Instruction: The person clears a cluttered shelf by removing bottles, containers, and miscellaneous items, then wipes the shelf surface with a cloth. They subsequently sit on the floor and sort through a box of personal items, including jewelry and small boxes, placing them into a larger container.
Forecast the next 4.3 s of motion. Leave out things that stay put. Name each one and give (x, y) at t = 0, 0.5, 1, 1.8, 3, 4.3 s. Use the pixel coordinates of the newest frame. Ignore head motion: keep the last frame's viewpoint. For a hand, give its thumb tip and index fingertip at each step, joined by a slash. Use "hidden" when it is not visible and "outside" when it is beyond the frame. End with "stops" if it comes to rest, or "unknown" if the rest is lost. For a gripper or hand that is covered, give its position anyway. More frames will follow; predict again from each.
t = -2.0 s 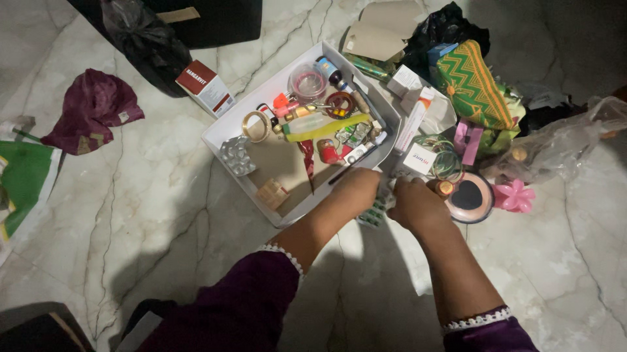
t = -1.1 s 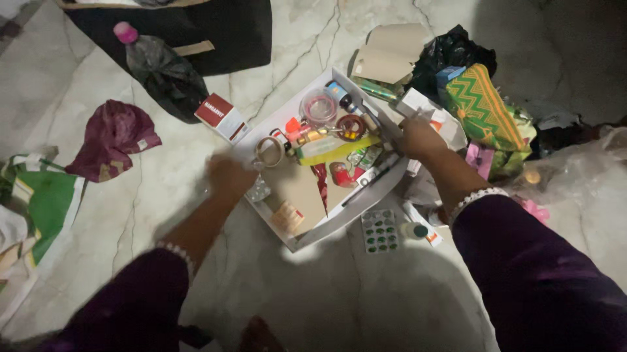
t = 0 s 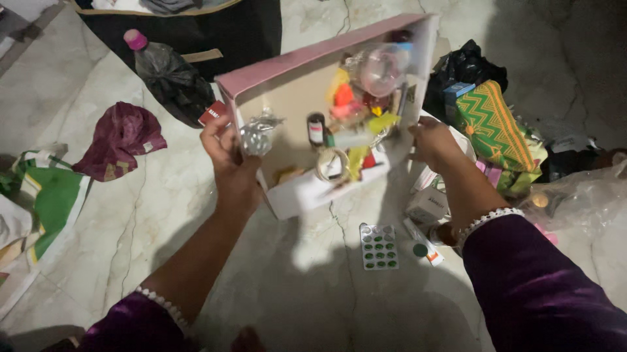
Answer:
shallow pink and white cardboard box: (328, 119) (376, 107) (421, 129) (448, 79) (241, 237) (263, 196)
small tan packet: (290, 176) (290, 176) (290, 176) (290, 176) (290, 176) (295, 224)
left hand: (262, 158)/(227, 118) (300, 173)/(270, 118) (313, 179)/(305, 144) (318, 147)/(278, 81) (148, 245)/(155, 255) (257, 239)/(258, 238)
right hand: (410, 129)/(413, 121) (441, 103)/(425, 108) (460, 61)/(454, 54) (491, 57)/(498, 40) (314, 200)/(321, 185) (316, 208)/(314, 199)

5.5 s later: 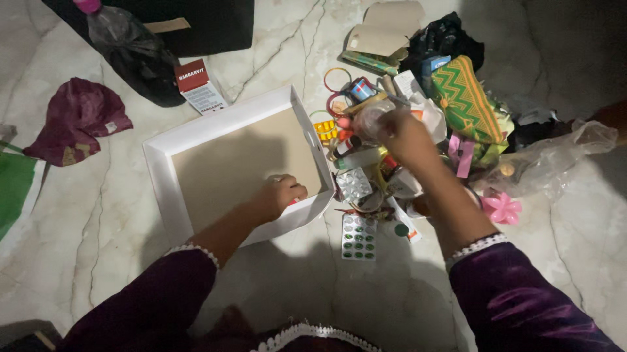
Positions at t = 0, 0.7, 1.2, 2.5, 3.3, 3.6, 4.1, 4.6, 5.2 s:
red and white medicine carton: (200, 87) (200, 87) (200, 87) (200, 87) (200, 87) (200, 87) (203, 59) (250, 115) (276, 84)
small white carton: (405, 183) (405, 183) (405, 183) (434, 167) (286, 108) (287, 94) (291, 90) (275, 94) (294, 126)
left hand: (295, 198)/(301, 198) (296, 179)/(294, 174) (293, 175)/(286, 168) (420, 180)/(429, 146) (274, 121)/(273, 103) (235, 86)/(244, 68) (198, 75)/(189, 28) (241, 123)/(235, 92) (269, 94)/(267, 62)
right hand: (375, 134)/(380, 122) (292, 194)/(298, 170) (295, 171)/(303, 164) (429, 189)/(448, 157) (287, 120)/(307, 102) (283, 111)/(304, 95) (290, 113)/(317, 82) (293, 111)/(284, 79) (310, 130)/(298, 104)

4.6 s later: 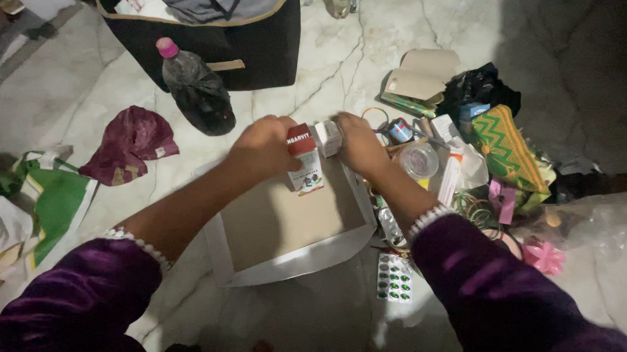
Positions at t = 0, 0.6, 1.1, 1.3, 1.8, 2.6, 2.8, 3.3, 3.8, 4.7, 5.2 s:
red and white medicine carton: (305, 158) (328, 128) (342, 121) (346, 123) (356, 125) stops
small white carton: (328, 138) (347, 170) (351, 156) (355, 158) (365, 156) stops
brown bottle with gold cap: (489, 257) (489, 257) (489, 257) (489, 257) (486, 249) (386, 194) (358, 184) (356, 184) (369, 181) stops
small bottle with green cap: (456, 284) (456, 284) (456, 284) (456, 284) (456, 284) hidden hidden hidden (447, 266) (406, 225) (380, 199)
small dark bottle with white and red label: (403, 184) (403, 184) (403, 184) (403, 184) (403, 184) (403, 184) (403, 184) (403, 184) (403, 184) (403, 184) (391, 189)
left hand: (298, 167)/(294, 137) (322, 137)/(322, 108) (334, 140)/(335, 95) (335, 141)/(331, 87) (448, 186)/(461, 171) (375, 210)/(373, 189) (353, 201)/(351, 184) (345, 205)/(344, 185) (383, 215)/(388, 219) (356, 216)/(363, 207) (340, 210)/(346, 208)
right hand: (342, 153)/(336, 123) (360, 173)/(350, 148) (359, 165)/(348, 140) (364, 168)/(354, 142) (495, 250)/(490, 231) (376, 204)/(392, 181) (356, 186)/(360, 166) (353, 189)/(361, 167) (447, 283)/(440, 255) (372, 208)/(378, 192) (397, 182)/(397, 173)

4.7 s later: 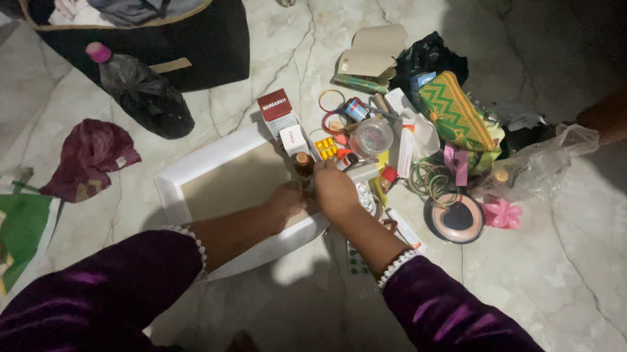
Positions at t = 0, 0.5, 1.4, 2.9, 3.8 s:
small bottle with green cap: (343, 196) (314, 176) stops
small dark bottle with white and red label: (347, 160) (333, 168) (309, 181) (322, 190) hidden
left hand: (308, 198)/(314, 189) (292, 196)/(299, 192) (311, 202)/(314, 190) (308, 220)/(313, 192) (308, 206)/(312, 202)
right hand: (318, 188)/(321, 172) (336, 160)/(336, 151) (314, 198)/(322, 175) (385, 181)/(383, 167) (312, 204)/(307, 193)

